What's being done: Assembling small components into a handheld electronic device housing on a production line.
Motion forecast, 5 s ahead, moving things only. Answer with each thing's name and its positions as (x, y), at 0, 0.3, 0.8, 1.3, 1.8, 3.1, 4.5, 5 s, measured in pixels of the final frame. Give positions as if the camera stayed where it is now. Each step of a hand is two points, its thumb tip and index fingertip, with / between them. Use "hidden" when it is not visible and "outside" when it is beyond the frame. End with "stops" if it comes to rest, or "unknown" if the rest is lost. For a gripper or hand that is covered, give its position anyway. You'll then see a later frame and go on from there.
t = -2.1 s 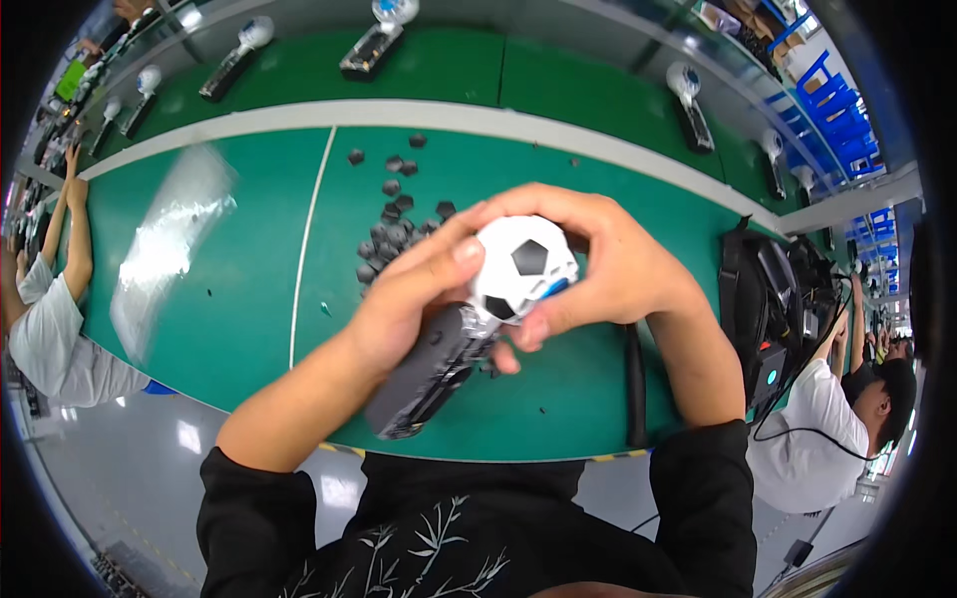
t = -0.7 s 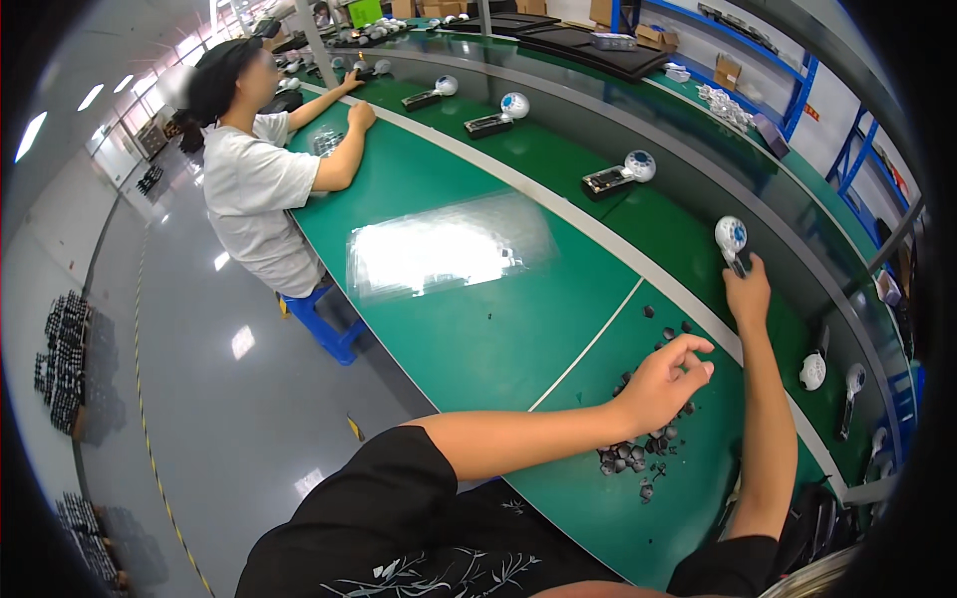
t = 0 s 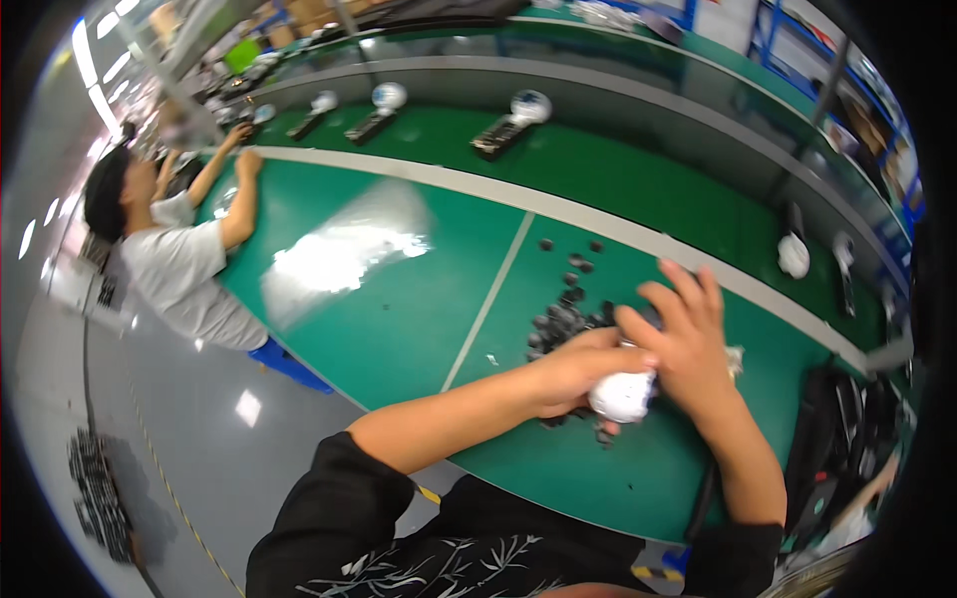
handheld device with white ball head: (628, 381) (631, 368) (581, 282) (569, 265) (603, 299) (579, 293) (590, 299) (590, 301)
black pentagon panel: hidden hidden hidden hidden (609, 342) hidden (602, 299) (610, 310)
black pentagon panel: hidden hidden hidden hidden hidden hidden (648, 324) (612, 349)
left hand: (647, 353)/(652, 370) (618, 393)/(635, 399) (567, 280)/(615, 308) (553, 257)/(597, 275) (608, 322)/(615, 316) (590, 304)/(605, 296) (592, 290)/(591, 256) (600, 308)/(580, 259)
right hand: (639, 332)/(635, 317) (660, 332)/(661, 294) (582, 382)/(581, 364) (613, 365)/(605, 347) (606, 345)/(610, 326) (607, 400)/(601, 385) (640, 331)/(640, 306) (614, 356)/(621, 351)

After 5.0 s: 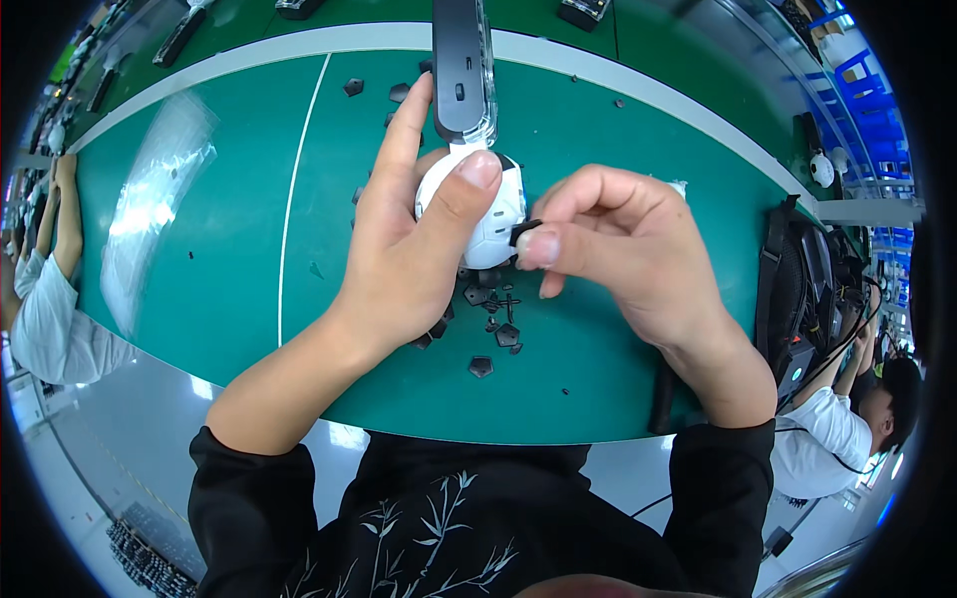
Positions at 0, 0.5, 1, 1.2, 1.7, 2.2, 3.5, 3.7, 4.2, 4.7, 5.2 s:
handheld device with white ball head: (468, 149) (484, 155) (468, 147) (486, 156) (499, 178) (514, 179) (460, 117) (409, 117) (463, 252) (478, 278) (462, 270)
black pentagon panel: (505, 161) (501, 153) (497, 136) hidden hidden hidden hidden hidden hidden hidden hidden
black pentagon panel: (525, 233) hidden hidden hidden (508, 175) (542, 180) hidden hidden hidden hidden hidden
black pentagon panel: hidden hidden (490, 334) (490, 333) (577, 317) (552, 279) (420, 88) (339, 16) (512, 136) (541, 187) (493, 161)
black pentagon panel: hidden hidden hidden hidden hidden hidden (482, 294) (491, 298) (584, 258) (517, 249) (504, 218)
left hand: (488, 166)/(435, 89) (505, 213)/(472, 79) (519, 190)/(468, 64) (503, 181)/(512, 95) (467, 175)/(522, 111) (507, 219)/(534, 108) (459, 145)/(441, 47) (369, 129)/(367, 31) (389, 138)/(490, 137) (490, 228)/(494, 162) (457, 208)/(493, 147)
right hand: (532, 246)/(542, 233) (538, 240)/(539, 217) (524, 337)/(512, 318) (529, 344)/(520, 331) (576, 342)/(576, 300) (565, 305)/(558, 285) (505, 285)/(494, 272) (512, 311)/(492, 289) (584, 281)/(579, 239) (530, 259)/(535, 180) (549, 256)/(538, 232)

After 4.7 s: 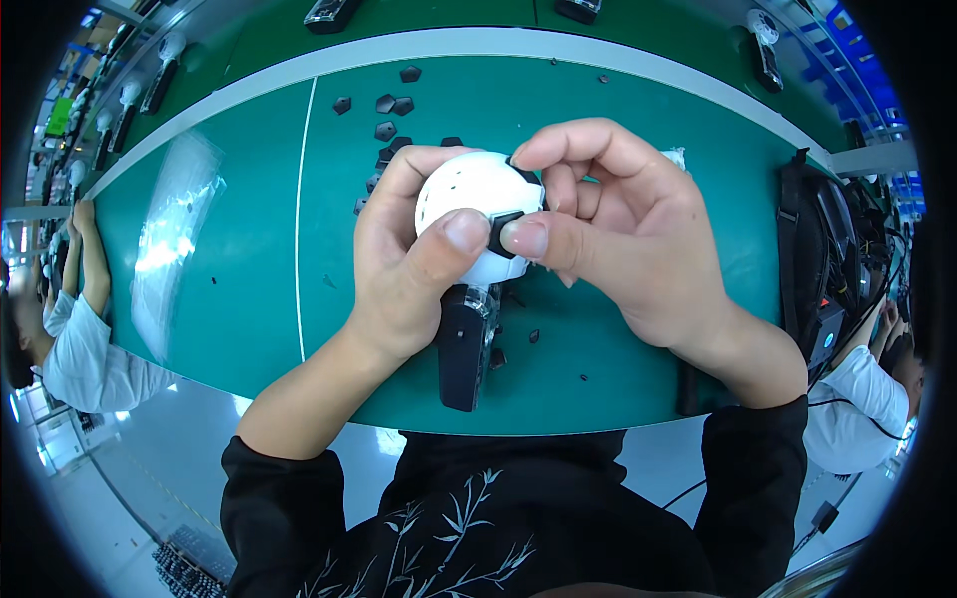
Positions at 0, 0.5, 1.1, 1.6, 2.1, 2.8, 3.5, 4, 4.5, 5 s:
handheld device with white ball head: (473, 266) (455, 260) (470, 234) (379, 261) (463, 303) (484, 295) (622, 72) (713, 23) hidden hidden
handheld device with white ball head: (332, 13) (332, 13) (332, 13) (332, 13) (332, 13) (332, 13) (332, 13) (332, 13) outside (475, 245)
black pentagon panel: (525, 170) (474, 153) (489, 122) hidden hidden hidden hidden hidden hidden hidden
black pentagon panel: (505, 233) (490, 205) (474, 176) (400, 125) (475, 180) (509, 186) hidden hidden hidden hidden
left hand: (477, 216)/(480, 155) (442, 202)/(476, 140) (426, 164)/(463, 110) (357, 110)/(465, 133) (430, 168)/(476, 194) (482, 191)/(494, 167) (503, 212)/(471, 105) (520, 188)/(510, 121) (533, 195)/(537, 147) (536, 231)/(563, 261)
right hand: (518, 240)/(512, 164) (543, 237)/(530, 216) (504, 292)/(507, 278) (539, 198)/(534, 190) (521, 262)/(527, 244) (491, 278)/(480, 174) (646, 48)/outside (643, 1)/outside outside (590, 87)/outside

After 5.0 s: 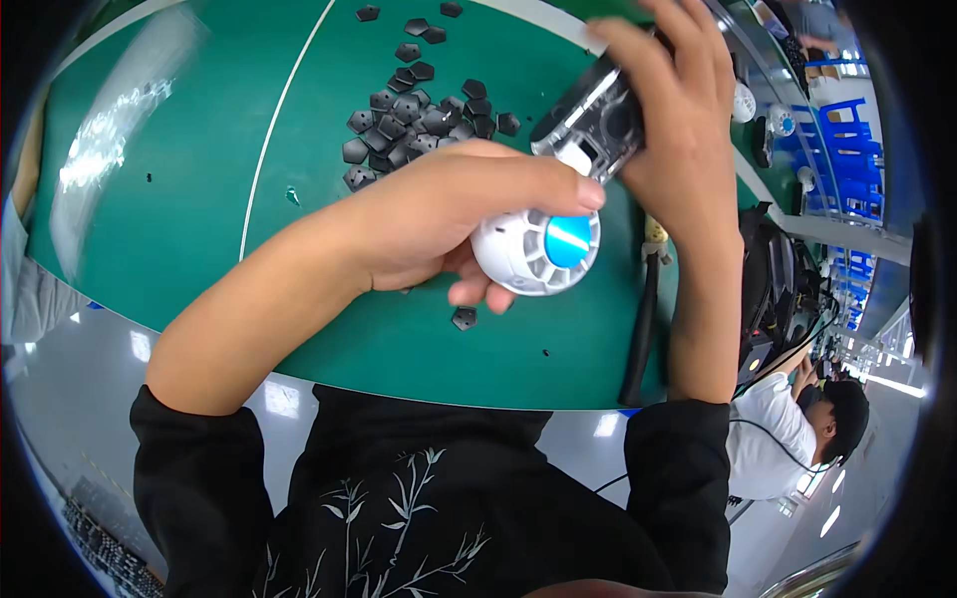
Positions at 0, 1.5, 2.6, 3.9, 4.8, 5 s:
handheld device with white ball head: (565, 182) (507, 72) (517, 79) (534, 87) (498, 145) (498, 145)
left hand: (578, 194)/(569, 233) (486, 50)/(507, 31) (500, 38)/(518, 53) (521, 92)/(520, 84) (476, 108)/(513, 84) (505, 107)/(516, 70)
right hand: (627, 89)/(670, 12) (520, 225)/(502, 199) (536, 259)/(532, 245) (549, 145)/(547, 153) (493, 302)/(494, 285) (479, 326)/(470, 310)

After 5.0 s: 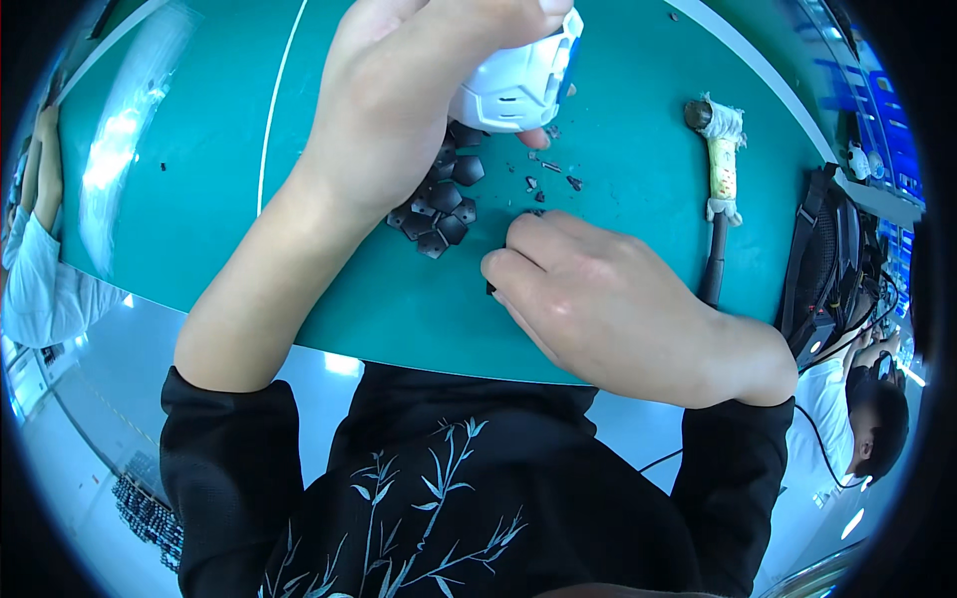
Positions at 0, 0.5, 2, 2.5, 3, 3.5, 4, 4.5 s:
handheld device with white ball head: (511, 63) (511, 36) (527, 15) (512, 34) (494, 22) (552, 42) (559, 36) (565, 53)
black pentagon panel: hidden (541, 25) (566, 9) hidden hidden hidden hidden hidden
black pentagon panel: (492, 287) (503, 364) (582, 81) (568, 55) (554, 30) (540, 7) outside (589, 15)
black pentagon panel: hidden hidden hidden hidden hidden hidden (515, 273) (597, 164)
left hand: (535, 34)/outside outside (623, 81)/outside (558, 31)/outside (534, 33)/outside outside outside (522, 29)/outside
right hand: (528, 292)/(516, 274) (522, 383)/(479, 358) (601, 82)/(593, 79) (603, 102)/(594, 100) (491, 226)/(483, 204) (507, 223)/(499, 204) (546, 276)/(556, 272) (630, 204)/(644, 195)

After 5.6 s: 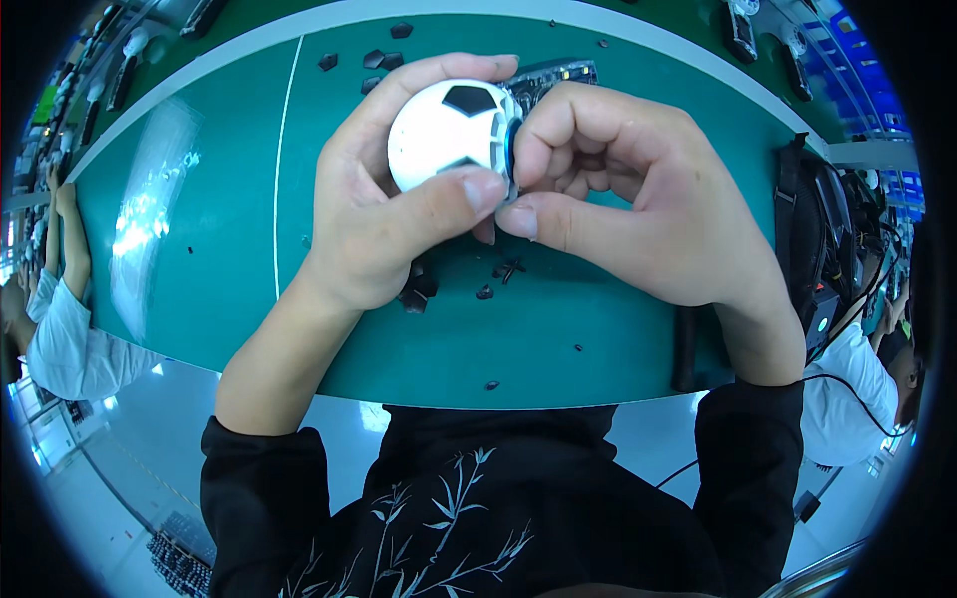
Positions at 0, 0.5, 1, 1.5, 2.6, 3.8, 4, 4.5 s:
handheld device with white ball head: (471, 132) (468, 74) (475, 89) (339, 170) (430, 206) (431, 206) (430, 225) (478, 228)
black pentagon panel: (462, 166) (477, 43) (512, 35) (335, 54) (467, 93) (474, 106) (466, 140) (540, 157)
black pentagon panel: hidden hidden hidden hidden (519, 179) (439, 159) (423, 222) (501, 250)
left hand: (496, 182)/(495, 60) (505, 137)/(473, 27) (526, 169)/(448, 19) (173, 216)/(292, 53) (370, 102)/(436, 53) (469, 192)/(458, 78) (449, 231)/(454, 78) (529, 301)/(507, 80)
right hand: (525, 220)/(540, 202) (476, 300)/(456, 275) (465, 297)/(456, 275) (499, 344)/(493, 346) (544, 200)/(547, 161) (494, 201)/(509, 167) (529, 113)/(518, 90) (468, 183)/(450, 164)

